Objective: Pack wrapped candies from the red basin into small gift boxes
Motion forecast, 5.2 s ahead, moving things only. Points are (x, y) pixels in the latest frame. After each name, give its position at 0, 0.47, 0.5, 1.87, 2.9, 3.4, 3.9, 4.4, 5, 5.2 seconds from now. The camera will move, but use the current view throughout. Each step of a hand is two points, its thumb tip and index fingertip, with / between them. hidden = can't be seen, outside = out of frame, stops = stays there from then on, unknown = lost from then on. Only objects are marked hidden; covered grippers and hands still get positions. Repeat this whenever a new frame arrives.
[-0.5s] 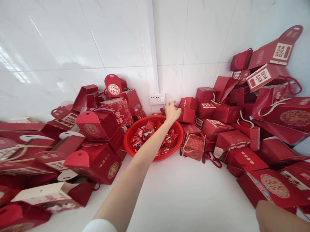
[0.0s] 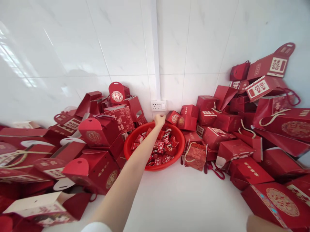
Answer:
small red gift box with white inside and ribbon: (172, 118) (167, 133) (164, 139) (151, 209) (156, 199) (159, 198) (157, 197) stops
left hand: (165, 116)/(166, 115) (157, 118)/(159, 116) (156, 122)/(159, 121) (128, 214)/(142, 182) (141, 204)/(144, 189) (142, 203)/(142, 188) (134, 202)/(136, 187) (144, 149)/(149, 147) (153, 142)/(159, 142) (146, 141)/(150, 143)

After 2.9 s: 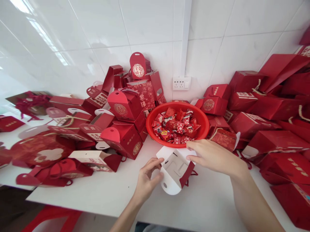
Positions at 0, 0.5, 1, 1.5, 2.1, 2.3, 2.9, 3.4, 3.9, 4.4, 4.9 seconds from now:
gold and red candy packet: hidden hidden hidden hidden hidden hidden hidden hidden (171, 121) (187, 119) (194, 117)
left hand: (164, 172)/(165, 160) (164, 171)/(164, 160) (158, 169)/(159, 158) (164, 126)/(168, 125) (173, 120)/(179, 121) (166, 119)/(169, 121) (170, 132)/(169, 129) (171, 130)/(172, 128) (170, 118)/(174, 119) (177, 122)/(182, 121) (166, 134)/(172, 130)
right hand: (189, 156)/(192, 157) (199, 174)/(192, 160) (196, 167)/(195, 154) (186, 124)/(186, 125) (186, 121)/(186, 121) (187, 122)/(186, 122) (186, 123)/(186, 124) (186, 123)/(185, 124) (186, 123)/(185, 123) (190, 115)/(188, 115) (192, 114)/(195, 119)

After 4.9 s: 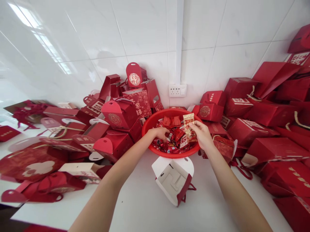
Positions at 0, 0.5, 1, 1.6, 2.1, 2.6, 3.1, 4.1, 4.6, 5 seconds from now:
gold and red candy packet: (189, 126) (189, 128) (185, 134) (185, 138) (187, 138) (192, 137) (193, 134) (196, 132) stops
left hand: (163, 142)/(169, 138) (166, 134)/(168, 130) (169, 128)/(169, 126) (167, 137)/(169, 134) (171, 127)/(172, 123) (168, 125)/(170, 124) (173, 139)/(176, 134) (179, 128)/(180, 124) (172, 122)/(169, 121) unknown
right hand: (188, 123)/(191, 128) (188, 124)/(193, 111) (182, 131)/(182, 126) (183, 127)/(191, 133) (183, 126)/(188, 132) (186, 125)/(194, 131) (189, 122)/(196, 129) (194, 119)/(199, 127) (195, 120)/(199, 126) (194, 119)/(197, 125)

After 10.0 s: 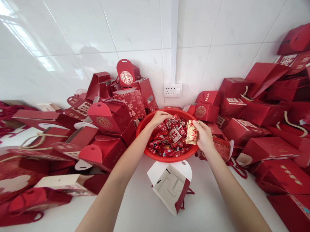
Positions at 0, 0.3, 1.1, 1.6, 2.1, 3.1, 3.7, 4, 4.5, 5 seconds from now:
gold and red candy packet: (192, 133) (189, 132) (192, 130) (190, 134) (197, 135) (191, 142) (191, 143) (190, 143) (189, 144) (194, 141)
red and white candy packet: hidden (181, 121) (183, 120) (183, 127) (191, 127) (181, 135) (183, 137) (181, 137) (181, 138) (186, 133)
small dark red wrapped candy: hidden hidden hidden hidden hidden (171, 130) (175, 130) (173, 130) (171, 132) (164, 127)
left hand: (173, 118)/(173, 119) (180, 120)/(179, 120) (182, 121)/(180, 125) (182, 115)/(181, 124) (177, 132)/(174, 117) (173, 143)/(172, 130) (170, 133)/(171, 129) (171, 133)/(170, 128) (170, 131)/(170, 129) (169, 129)/(169, 128)
right hand: (192, 121)/(193, 125) (191, 121)/(191, 125) (196, 120)/(194, 123) (190, 122)/(191, 126) (196, 121)/(197, 126) (189, 127)/(189, 133) (189, 128)/(190, 134) (188, 127)/(187, 132) (188, 127)/(185, 131) (193, 122)/(189, 125)

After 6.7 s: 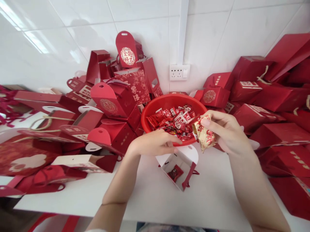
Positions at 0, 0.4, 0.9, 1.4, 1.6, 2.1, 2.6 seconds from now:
small red gift box with white inside and ribbon: (178, 168) (178, 168) (178, 168) (178, 168) (178, 168) (178, 168) (182, 176)
gold and red candy packet: (204, 134) (197, 132) (204, 133) (190, 137) (185, 138) (181, 158) (177, 168)
red and white candy packet: (196, 130) (185, 127) (173, 175) (173, 175) (173, 175) (173, 175) hidden
left hand: (179, 152)/(185, 149) (191, 140)/(195, 126) (182, 157)/(189, 149) (190, 142)/(188, 143) (187, 137)/(186, 132) (176, 162)/(173, 164) unknown
right hand: (199, 120)/(203, 125) (191, 126)/(193, 132) (200, 123)/(198, 122) (191, 130)/(188, 132) (185, 132)/(186, 139) (181, 157)/(184, 164) (184, 158)/(179, 160)

